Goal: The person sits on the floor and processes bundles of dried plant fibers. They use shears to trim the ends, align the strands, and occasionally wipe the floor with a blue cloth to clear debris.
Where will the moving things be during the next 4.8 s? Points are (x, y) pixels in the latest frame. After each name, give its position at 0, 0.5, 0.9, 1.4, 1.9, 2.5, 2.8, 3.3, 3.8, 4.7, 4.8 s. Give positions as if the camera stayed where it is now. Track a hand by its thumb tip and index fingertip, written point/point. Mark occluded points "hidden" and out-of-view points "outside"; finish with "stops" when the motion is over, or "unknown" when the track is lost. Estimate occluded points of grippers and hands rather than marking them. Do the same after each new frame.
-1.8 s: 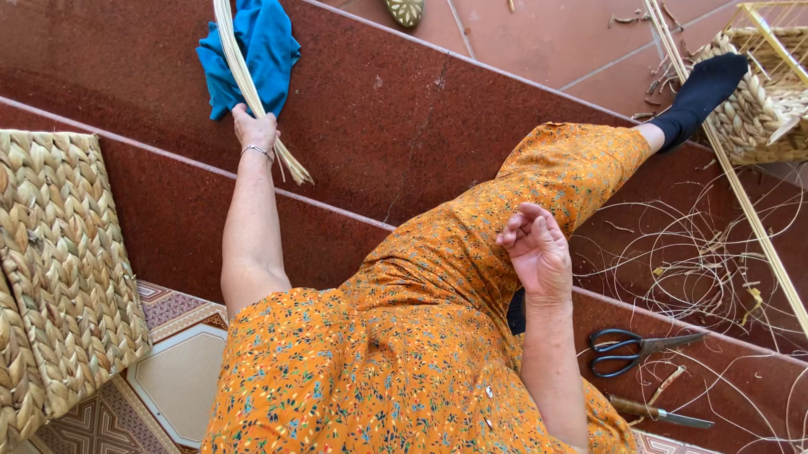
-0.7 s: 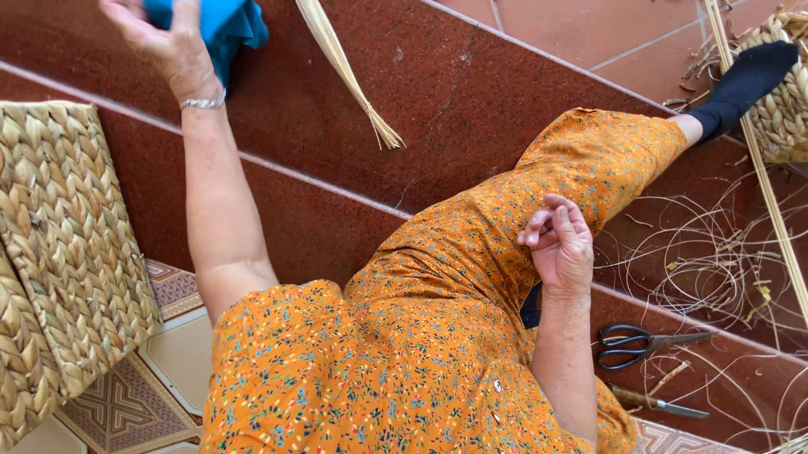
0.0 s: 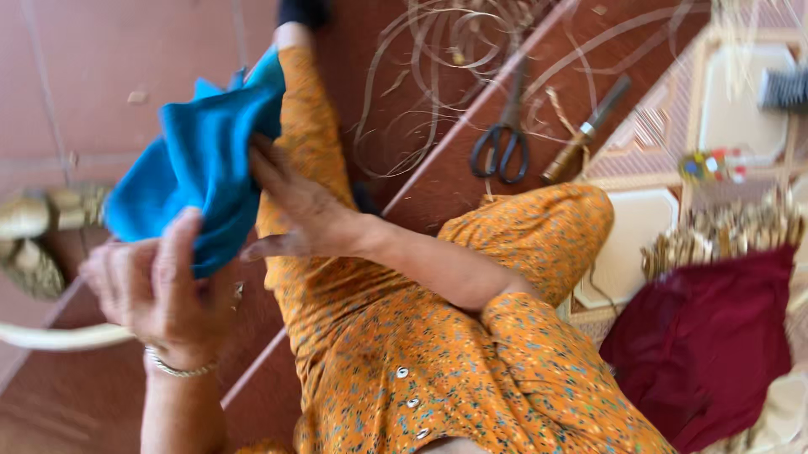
blue cloth: (202, 170) (334, 91) (346, 135) (444, 203) (473, 113) (381, 157) (422, 174) (490, 97) (468, 156) (475, 183) (476, 182)
black shears: (506, 130) (506, 130) (506, 130) (513, 119) (649, 167) (645, 163) (643, 179) stops
wooden-handled knife: (587, 130) (587, 130) (587, 130) (587, 130) (587, 130) (587, 130) (588, 128) (640, 129) (610, 143) (618, 134) (618, 133)
left hand: (201, 236)/(194, 218) (293, 123)/(299, 84) (339, 142)/(333, 126) (415, 241)/(451, 222) (458, 138)/(494, 127) (377, 155)/(383, 128) (418, 176)/(425, 145) (475, 112)/(501, 99) (446, 168)/(482, 155) (460, 213)/(480, 186) (461, 213)/(481, 187)
right hand: (245, 253)/(247, 138) (386, 102)/(363, 85) (434, 151)/(455, 151) (484, 152)/(500, 132) (612, 189)/(636, 169) (582, 176)/(581, 186) (525, 162)/(537, 171) (578, 172)/(588, 178) (560, 181)/(572, 192) (621, 31)/(640, 42) (623, 37)/(632, 41)

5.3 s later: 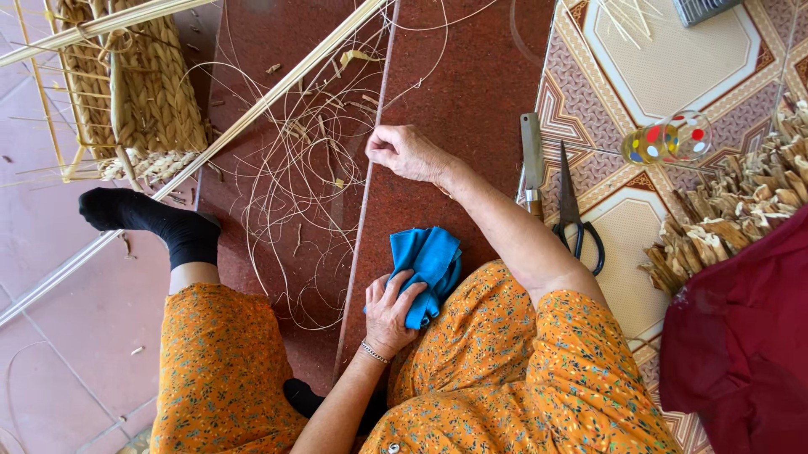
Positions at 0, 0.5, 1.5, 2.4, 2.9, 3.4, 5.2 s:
blue cloth: (425, 267) (430, 269) (434, 268) (371, 335) (459, 88) (313, 143) (328, 181)
tangle of thin fiber scraps: (307, 164) (307, 164) (307, 164) (307, 164) (307, 164) (313, 188) (301, 171)
left hand: (417, 311)/(423, 283) (425, 315)/(427, 287) (434, 318)/(433, 288) (354, 334)/(340, 316) (448, 145)/(455, 104) (310, 161)/(304, 121) (335, 218)/(330, 195)
right hand: (374, 134)/(377, 136) (438, 30)/(457, 29) unknown

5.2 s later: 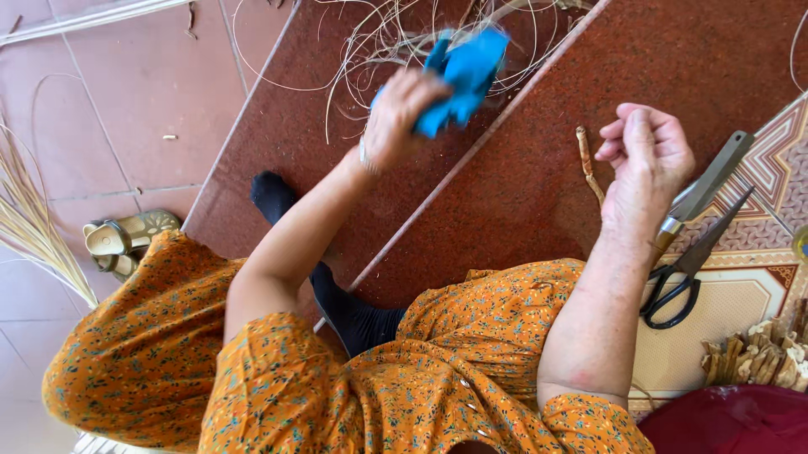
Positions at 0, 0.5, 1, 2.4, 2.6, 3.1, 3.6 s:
blue cloth: (461, 78) (423, 85) (417, 99) stops
thin bundle of long straight strips: (95, 19) (95, 19) hidden (258, 100) (264, 111) (268, 106) (333, 107)
tangle of thin fiber scraps: (429, 44) (435, 17) (452, 18) stops
thin strand with yellow scrap: hidden hidden hidden (562, 79) (526, 81) (540, 114) (524, 132)
left hand: (433, 120)/(446, 93) (406, 138)/(424, 97) unknown
right hand: (639, 111)/(630, 113) (607, 113)/(598, 115) (534, 152)/(530, 149) (685, 122)/(640, 53) (609, 122)/(581, 55) (760, 107)/(744, 82) (529, 139)/(526, 101)

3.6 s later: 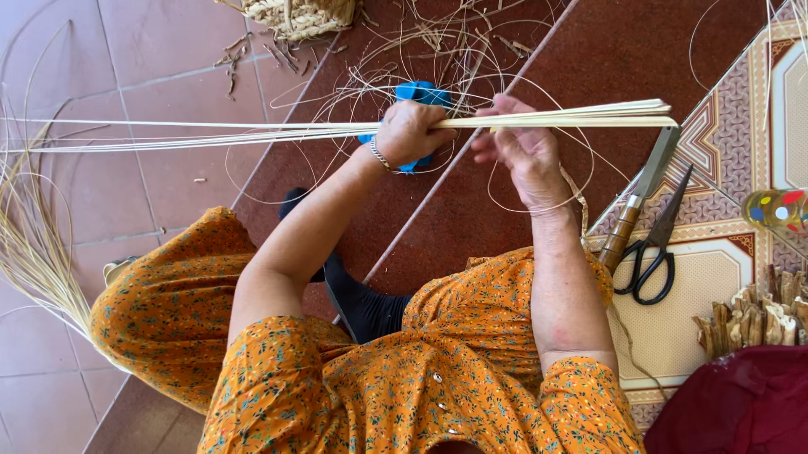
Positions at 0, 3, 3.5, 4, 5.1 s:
thin bundle of long straight strips: (347, 129) hidden (320, 31) (329, 155) (328, 207)
tied bundle of long straight strips: hidden hidden (325, 36) (348, 137) (410, 134)
thin strand with yellow scrap: (500, 130) (541, 170) hidden hidden hidden
right hand: (504, 128)/(498, 106) (476, 173)/(480, 159) (562, 129)/(576, 117) (441, 175)/(447, 132) (544, 275)/(548, 271)

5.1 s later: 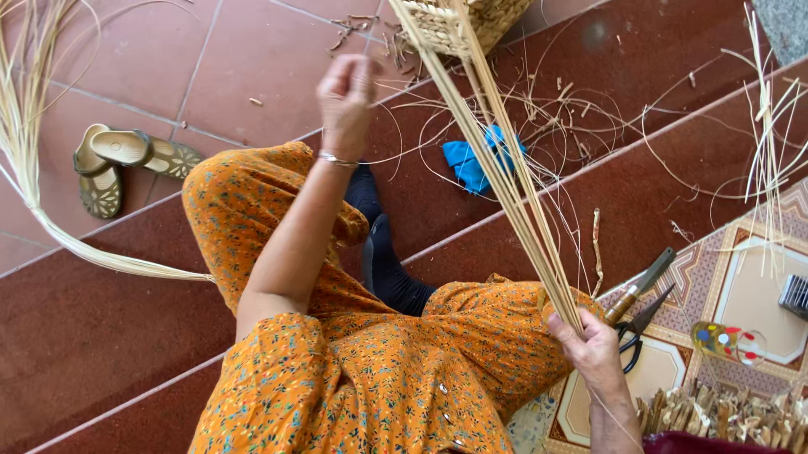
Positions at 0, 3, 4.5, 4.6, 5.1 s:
thin bundle of long straight strips: (492, 177) (177, 73) (461, 87) (460, 87) (447, 81)
tied bundle of long straight strips: (492, 164) (177, 73) (481, 75) (481, 76) (466, 69)
thin strand with yellow scrap: hidden hidden (485, 149) (468, 162) (510, 154)
left hand: (369, 61)/(376, 66) outside (454, 116)/(454, 115) (455, 116)/(454, 115) (447, 108)/(445, 111)
right hand: (555, 320)/(552, 320) (606, 114)/(571, 101) (487, 157)/(479, 159) (481, 158)/(482, 168) (522, 155)/(531, 148)

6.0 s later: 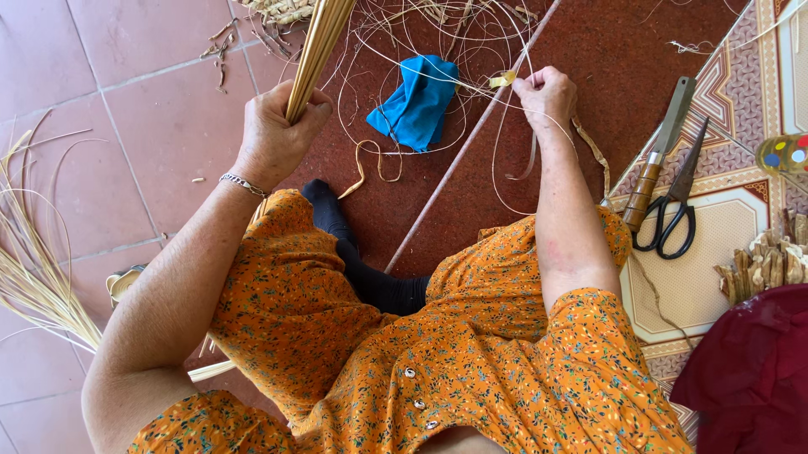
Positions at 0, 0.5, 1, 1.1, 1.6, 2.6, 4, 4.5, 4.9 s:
thin bundle of long straight strips: (306, 82) (305, 83) (327, 61) (336, 61) (389, 96) (508, 124) (509, 127) (491, 123) (481, 132)
tied bundle of long straight strips: (318, 50) (319, 47) (343, 32) (359, 23) (409, 81) (509, 120) (394, 31) (438, 41) (478, 45)
left hand: (322, 105)/(322, 109) (325, 109)/(321, 110) (340, 108)/(325, 112) (350, 111)/(322, 111) (364, 147)/(348, 122) (369, 147)/(373, 147) (332, 109)/(344, 108) (358, 115)/(367, 112) (379, 122)/(385, 120)
right hand: (512, 76)/(525, 82) (539, 66)/(543, 68) (562, 59)/(507, 65) (512, 75)/(474, 54) (423, 45)/(411, 29) (490, 124)/(483, 113) (490, 111)/(483, 113) (495, 113)/(485, 132) (489, 112)/(479, 119)

